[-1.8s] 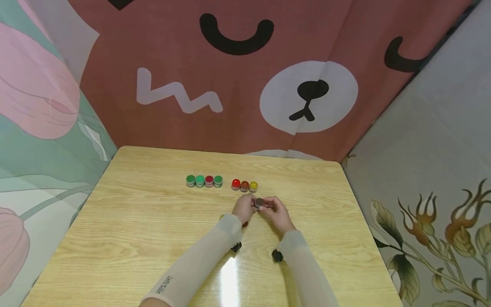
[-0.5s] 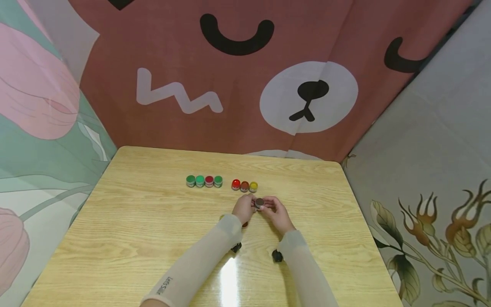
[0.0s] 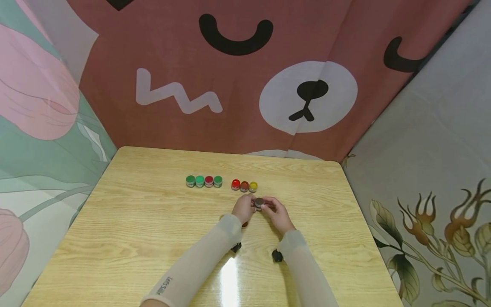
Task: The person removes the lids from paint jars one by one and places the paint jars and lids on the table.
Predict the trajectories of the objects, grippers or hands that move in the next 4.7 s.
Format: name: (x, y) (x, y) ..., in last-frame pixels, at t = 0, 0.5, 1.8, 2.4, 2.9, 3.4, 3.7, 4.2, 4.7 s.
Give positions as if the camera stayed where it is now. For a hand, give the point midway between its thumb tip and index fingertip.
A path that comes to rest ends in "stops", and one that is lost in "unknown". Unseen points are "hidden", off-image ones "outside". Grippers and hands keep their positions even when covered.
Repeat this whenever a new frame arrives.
right hand: (264, 202) (263, 204) (269, 199) (263, 202) (260, 204) (261, 202) (265, 197) (272, 192) (272, 193)

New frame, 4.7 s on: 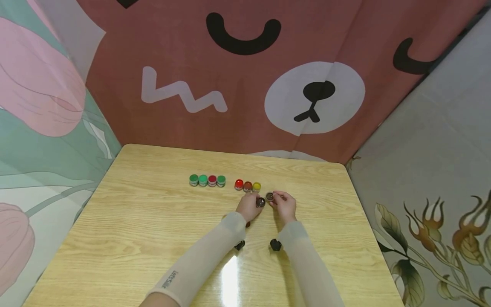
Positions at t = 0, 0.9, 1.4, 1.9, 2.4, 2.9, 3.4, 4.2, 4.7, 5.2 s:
dark brown paint jar: (261, 203) (263, 194) (265, 191) stops
dark brown jar lid: (269, 197) (267, 221) (259, 225) (256, 225) (255, 224) (255, 224) (255, 224) hidden hidden hidden
left hand: (263, 204) (261, 202) (264, 201) (266, 197) (266, 197) (262, 202) (235, 203) (218, 188) (221, 183) (219, 183)
right hand: (276, 194) (270, 217) (262, 222) (259, 221) (260, 221) (260, 221) (259, 212) (232, 194) (229, 189) (228, 187)

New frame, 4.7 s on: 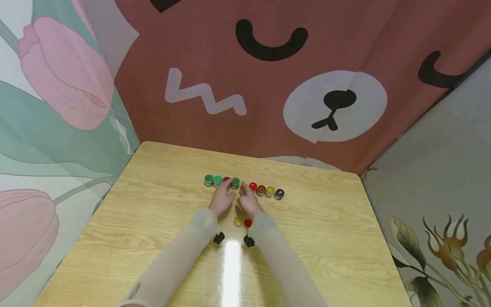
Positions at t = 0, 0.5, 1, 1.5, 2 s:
green paint jar: (235, 184) (235, 185) (235, 188) (230, 196) (227, 203)
green jar lid: (236, 181) (235, 181) (235, 184) (230, 194) (227, 199)
left hand: (235, 185) (234, 185) (233, 188) (227, 193) (225, 202)
right hand: (243, 192) (242, 190) (240, 189) (236, 195) (233, 201)

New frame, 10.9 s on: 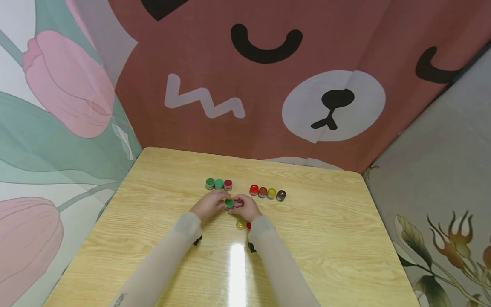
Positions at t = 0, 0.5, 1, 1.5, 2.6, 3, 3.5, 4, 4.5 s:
green paint jar: (229, 206) (230, 206) (230, 205) (230, 203) (234, 195) (236, 192) (236, 189) stops
green jar lid: (229, 202) (229, 202) (228, 201) (220, 204) (217, 217) (219, 222) (219, 223) stops
left hand: (231, 203) (232, 204) (231, 203) (225, 204) (221, 219) (224, 223) (222, 224) (223, 229) (223, 230)
right hand: (232, 207) (230, 206) (230, 206) (231, 204) (236, 196) (239, 193) (241, 190) stops

